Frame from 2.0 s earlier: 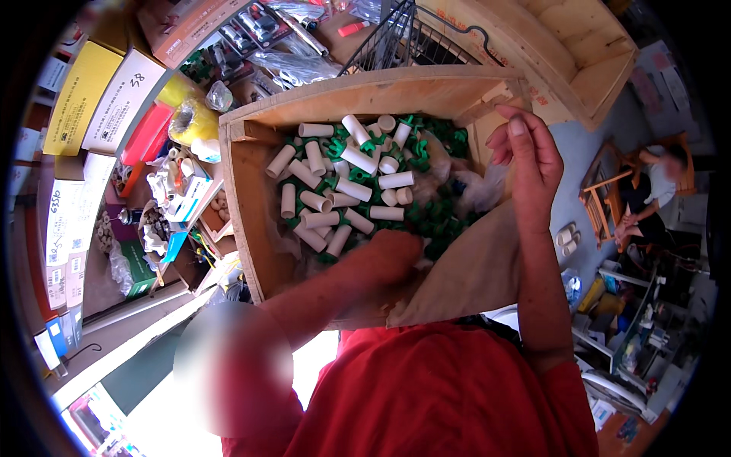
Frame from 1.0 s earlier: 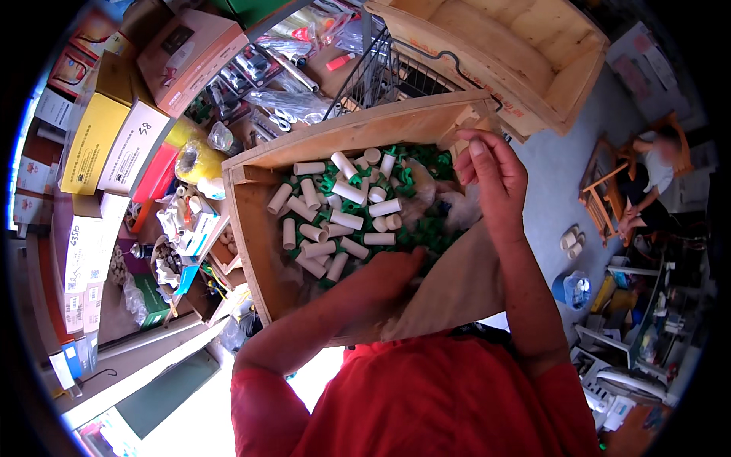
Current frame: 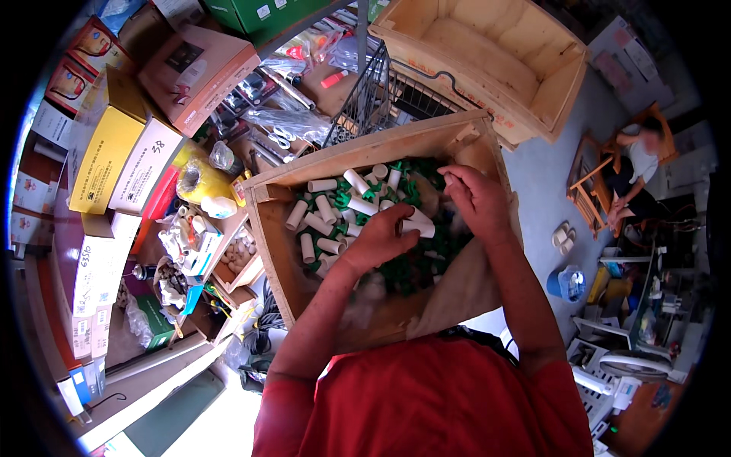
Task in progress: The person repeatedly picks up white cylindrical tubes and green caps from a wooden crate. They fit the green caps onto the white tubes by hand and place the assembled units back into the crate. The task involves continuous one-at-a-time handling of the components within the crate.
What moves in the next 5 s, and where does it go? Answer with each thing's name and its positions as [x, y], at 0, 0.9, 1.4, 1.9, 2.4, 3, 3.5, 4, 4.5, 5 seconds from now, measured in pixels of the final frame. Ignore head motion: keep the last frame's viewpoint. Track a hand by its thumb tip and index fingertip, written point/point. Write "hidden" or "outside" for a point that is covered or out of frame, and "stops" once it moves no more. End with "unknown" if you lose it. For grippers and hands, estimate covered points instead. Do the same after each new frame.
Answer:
white plastic tube: [420, 217] [436, 188] [441, 192] [425, 209] [416, 214] [399, 187] stops
white plastic tube: [418, 228] [421, 226] [415, 251] [409, 273] stops
left hand: [417, 237]/[411, 216] [423, 229]/[417, 215] [415, 266]/[415, 253] [424, 235]/[417, 217] [416, 228]/[410, 217] [406, 204]/[400, 198] [408, 203]/[401, 199] [406, 201]/[398, 195] stops
right hand: [447, 183]/[445, 174] [432, 193]/[432, 188] [436, 186]/[434, 180] [421, 209]/[425, 192] [419, 209]/[423, 203] [431, 250]/[431, 223] [429, 232]/[428, 207] [440, 248]/[444, 247] [437, 262]/[436, 253] [437, 271]/[432, 254]

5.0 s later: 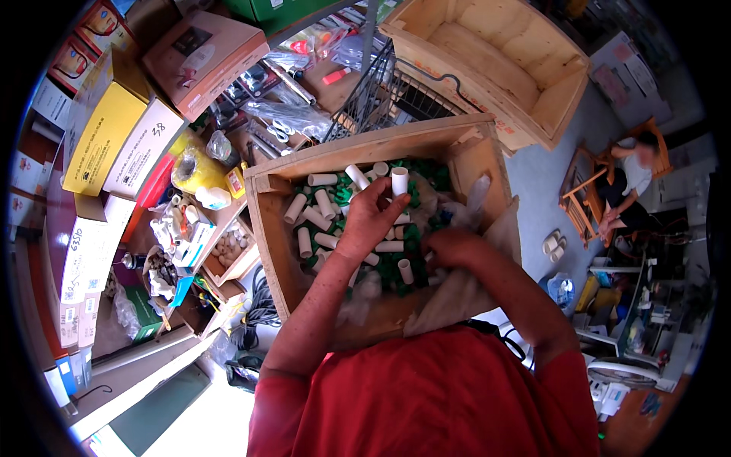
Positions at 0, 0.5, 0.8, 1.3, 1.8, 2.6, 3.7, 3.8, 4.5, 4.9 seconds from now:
white plastic tube: [400, 182] [399, 188] [399, 188] [396, 191] [407, 205] [405, 204] [403, 205] [404, 205] [410, 206] [399, 202]
left hand: [406, 199]/[400, 190] [404, 204]/[396, 189] [404, 206]/[397, 188] [402, 206]/[395, 192] [410, 218]/[407, 197] [412, 213]/[408, 198] [414, 215]/[414, 197] [414, 215]/[414, 197] [415, 214]/[414, 196] [410, 210]/[409, 199]
right hand: [433, 271]/[428, 254] [429, 242]/[428, 224] [419, 239]/[415, 224] [436, 194]/[429, 187] [438, 191]/[429, 185] [436, 193]/[429, 184] [427, 212]/[427, 193] [427, 213]/[427, 194] [425, 208]/[427, 201] [426, 213]/[423, 183]

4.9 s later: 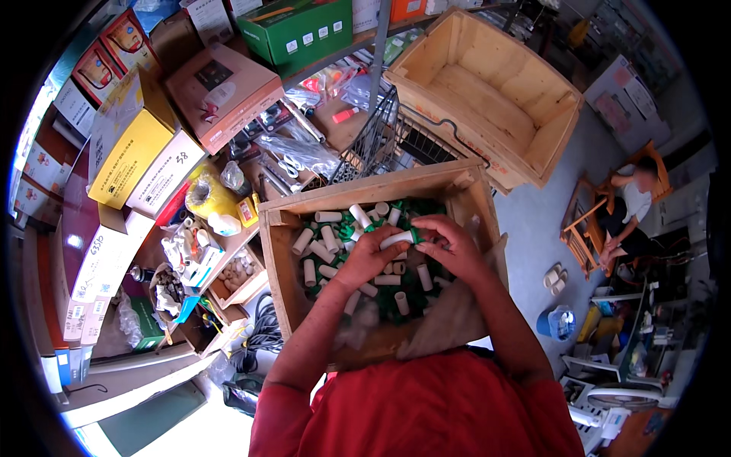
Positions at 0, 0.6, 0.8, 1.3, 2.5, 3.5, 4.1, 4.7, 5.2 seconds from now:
white plastic tube: [396, 240] [403, 245] [405, 247] [402, 245] [341, 220] stops
green plastic cap: [417, 234] [419, 240] [421, 243] [419, 240] [322, 222] stops
white plastic tube: [425, 278] [425, 278] [425, 278] [425, 278] [426, 275] [394, 225] [398, 229] [401, 238] [402, 238]
left hand: [406, 247]/[406, 237] [408, 254]/[408, 237] [407, 255]/[409, 238] [409, 255]/[407, 237] [382, 228]/[393, 224] [398, 237]/[393, 224] [401, 240]/[400, 222] [407, 248]/[404, 228] [410, 249]/[408, 230]
right hand: [420, 250]/[418, 224] [423, 245]/[422, 236] [422, 242]/[423, 245] [427, 230]/[422, 241] [424, 276]/[427, 261] [407, 290]/[410, 273] [415, 279]/[414, 260] [425, 236]/[430, 220] [423, 240]/[427, 222]

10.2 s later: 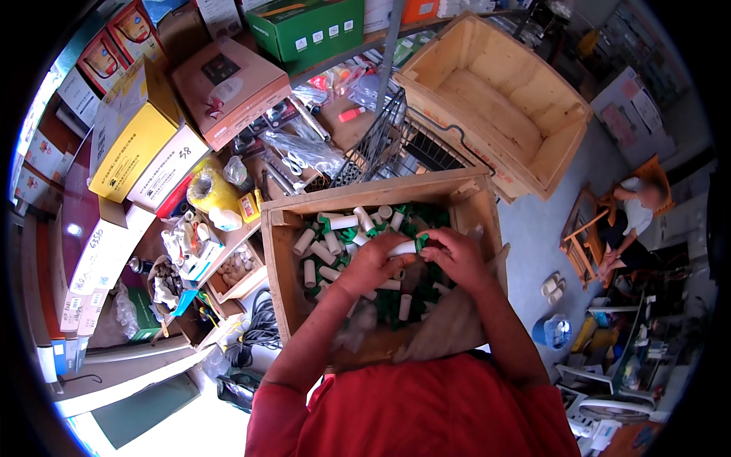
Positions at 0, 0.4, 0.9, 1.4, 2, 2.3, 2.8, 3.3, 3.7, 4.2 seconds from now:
left hand: [410, 259]/[409, 243] [408, 258]/[404, 240] [413, 260]/[406, 247] [413, 259]/[414, 260] [413, 259]/[416, 256] [414, 264]/[413, 254] [412, 268]/[410, 252] [414, 255]/[411, 248] [405, 245]/[415, 259] [417, 258]/[421, 261]

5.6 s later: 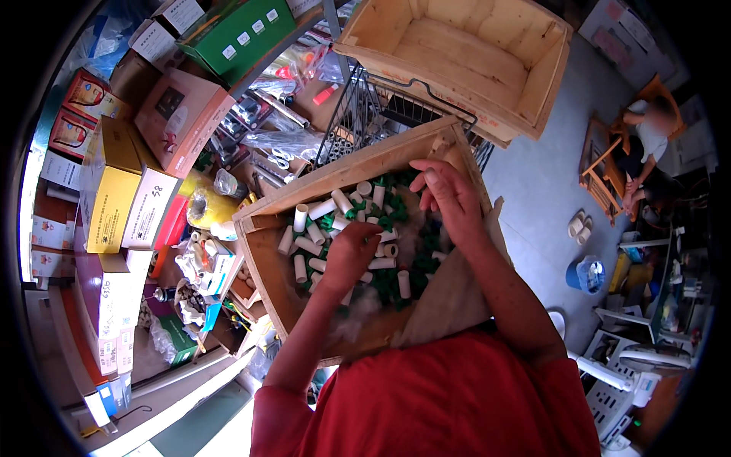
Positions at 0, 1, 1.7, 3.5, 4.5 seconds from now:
left hand: [375, 240]/[378, 229] [324, 249]/[324, 235] [434, 252]/[440, 239] [444, 272]/[443, 263] [393, 248]/[388, 233]
right hand: [432, 174]/[416, 167] [433, 174]/[417, 169] [437, 173]/[419, 170] [426, 179]/[411, 178] [392, 235]/[387, 216]

